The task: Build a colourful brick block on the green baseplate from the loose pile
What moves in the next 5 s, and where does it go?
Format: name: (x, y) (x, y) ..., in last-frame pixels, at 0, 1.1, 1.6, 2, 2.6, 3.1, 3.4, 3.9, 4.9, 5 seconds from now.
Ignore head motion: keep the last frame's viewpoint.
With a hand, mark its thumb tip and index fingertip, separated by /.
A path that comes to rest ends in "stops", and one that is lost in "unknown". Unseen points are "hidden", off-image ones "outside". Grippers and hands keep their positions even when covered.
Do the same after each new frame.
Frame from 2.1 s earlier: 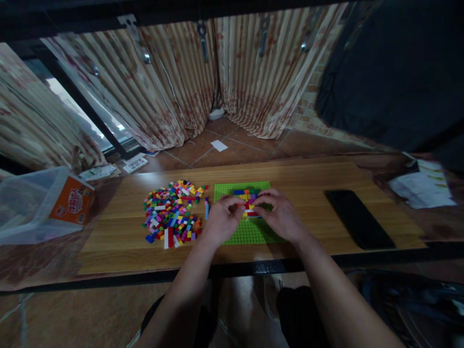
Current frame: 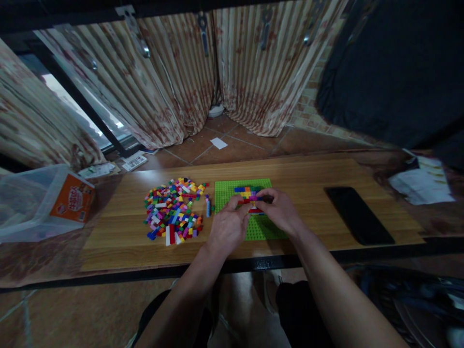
small magenta brick: hidden hidden hidden hidden hidden (202, 210) (257, 194) (262, 206) stops
left hand: (246, 216)/(252, 206) (201, 188)/(201, 179) (162, 184)/(162, 179) (147, 190)/(148, 186) (154, 190)/(155, 187) (179, 189)/(179, 185) (219, 200)/(224, 197) (236, 203)/(237, 197) stops
right hand: (256, 202)/(255, 197) (251, 193)/(250, 197) (205, 230)/(201, 232) (187, 241)/(178, 237) (185, 233)/(181, 235) (206, 210)/(202, 214) (259, 196)/(257, 196) (267, 207)/(261, 208) stops

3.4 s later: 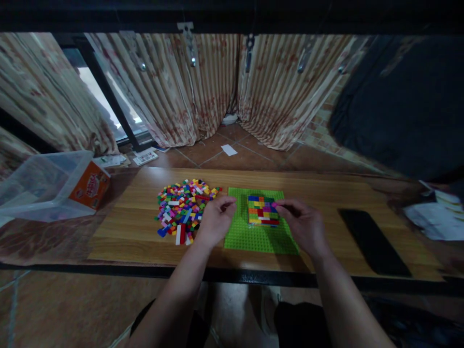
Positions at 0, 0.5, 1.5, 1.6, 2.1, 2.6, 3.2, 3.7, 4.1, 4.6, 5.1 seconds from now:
small magenta brick: (274, 205) (277, 218) (275, 218) (275, 218) (275, 218) (275, 217) (276, 214) (275, 214) (274, 214) (269, 214) hidden
left hand: (235, 205)/(239, 203) (249, 211)/(250, 205) (250, 213)/(251, 206) (250, 213)/(250, 206) (251, 212)/(251, 205) (251, 213)/(251, 206) (251, 212)/(251, 206) (253, 213)/(250, 208) (252, 213)/(250, 208) (253, 213)/(250, 206) (257, 215)/(259, 209)
right hand: (276, 207)/(273, 207) (282, 219)/(276, 220) (280, 219)/(275, 219) (279, 219)/(275, 219) (280, 219)/(274, 220) (280, 218)/(273, 221) (280, 217)/(276, 214) (277, 217)/(276, 216) (275, 214)/(275, 215) (270, 213)/(275, 216) (286, 201)/(284, 197)

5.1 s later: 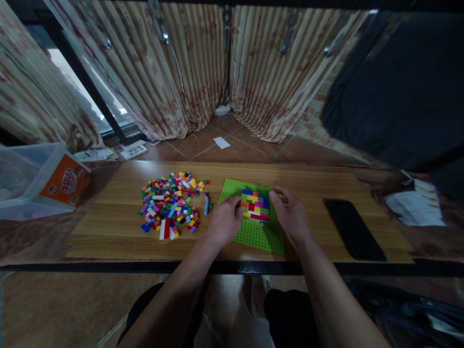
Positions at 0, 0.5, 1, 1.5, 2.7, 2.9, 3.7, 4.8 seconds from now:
left hand: (243, 208)/(245, 201) (243, 206)/(243, 193) (242, 208)/(244, 196) (226, 199)/(230, 189) (136, 186)/(135, 183) (145, 185)/(144, 181) (135, 180)/(150, 185) (143, 181)/(155, 186)
right hand: (271, 193)/(270, 189) (280, 191)/(276, 201) (267, 202)/(267, 204) (264, 200)/(266, 198) (189, 189)/(199, 179) (181, 191)/(191, 180) (152, 245)/(146, 214) (179, 207)/(183, 191)

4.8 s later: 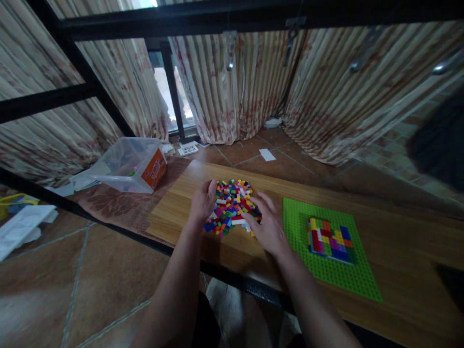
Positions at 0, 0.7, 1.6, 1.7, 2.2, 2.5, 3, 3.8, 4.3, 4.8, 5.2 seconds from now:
long red brick: (239, 218) (247, 213) (277, 210) (279, 210) (323, 207) (328, 216) (320, 217) (320, 217) (320, 218) (323, 221) (323, 221)
long white brick: (239, 222) (245, 218) (274, 216) (274, 215) (271, 209) hidden hidden hidden hidden (299, 223) (302, 219)
left hand: (215, 181)/(219, 187) (217, 182)/(219, 185) (277, 213)/(280, 213) (278, 213)/(281, 214) (280, 211)/(282, 213) (290, 222)/(298, 215) (308, 226)/(312, 215) (311, 231)/(314, 219) (309, 232)/(313, 220) (295, 201)/(309, 210) (302, 224)/(309, 213)
right hand: (243, 215)/(247, 200) (243, 219)/(242, 212) (277, 217)/(269, 215) (279, 217)/(270, 215) (329, 212)/(316, 206) (337, 218)/(325, 215) (327, 219)/(316, 216) (327, 220)/(316, 215) (327, 219)/(317, 215) (361, 210)/(347, 210) (312, 219)/(304, 213)

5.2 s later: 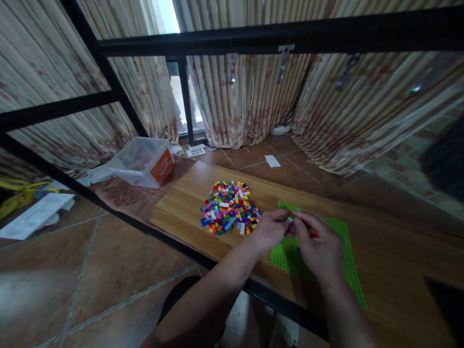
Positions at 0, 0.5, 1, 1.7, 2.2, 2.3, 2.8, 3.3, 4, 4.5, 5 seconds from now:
long white brick: (291, 220) (273, 217) (258, 214) (265, 216) (262, 217) (261, 215) (295, 211) (340, 229) (339, 230) (340, 232) (334, 229)
left hand: (292, 226)/(299, 216) (271, 219)/(281, 214) (249, 203)/(255, 198) (237, 195)/(244, 194) (247, 203)/(253, 202) (248, 203)/(255, 203) (269, 211)/(275, 209) (295, 230)/(297, 218) (304, 236)/(304, 218) stops
right hand: (299, 221)/(293, 215) (274, 225)/(268, 216) (263, 219)/(258, 216) (271, 218)/(265, 215) (266, 220)/(258, 214) (266, 219)/(258, 213) (302, 218)/(296, 212) (353, 237)/(344, 232) (347, 238)/(339, 233) (348, 238)/(340, 234) (346, 233)/(334, 229)

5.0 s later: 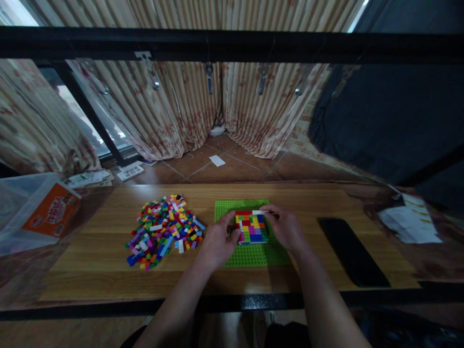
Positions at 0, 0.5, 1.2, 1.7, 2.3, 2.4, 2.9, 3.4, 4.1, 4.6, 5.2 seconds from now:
left hand: (237, 230)/(236, 212) (237, 231)/(237, 214) (239, 232)/(239, 218) (239, 233)/(240, 218) (240, 230)/(239, 211) (243, 230)/(244, 211) (250, 232)/(251, 215) (250, 231)/(251, 216) (251, 233)/(251, 216) (192, 206)/(192, 196) (168, 209)/(171, 202)
right hand: (265, 213)/(259, 212) (265, 213)/(258, 212) (256, 215)/(253, 214) (256, 215)/(252, 216) (259, 214)/(256, 215) (259, 214)/(256, 215) (261, 212)/(258, 213) (261, 210)/(258, 212) (260, 212)/(260, 214) (216, 231)/(211, 232) (194, 249)/(188, 249)

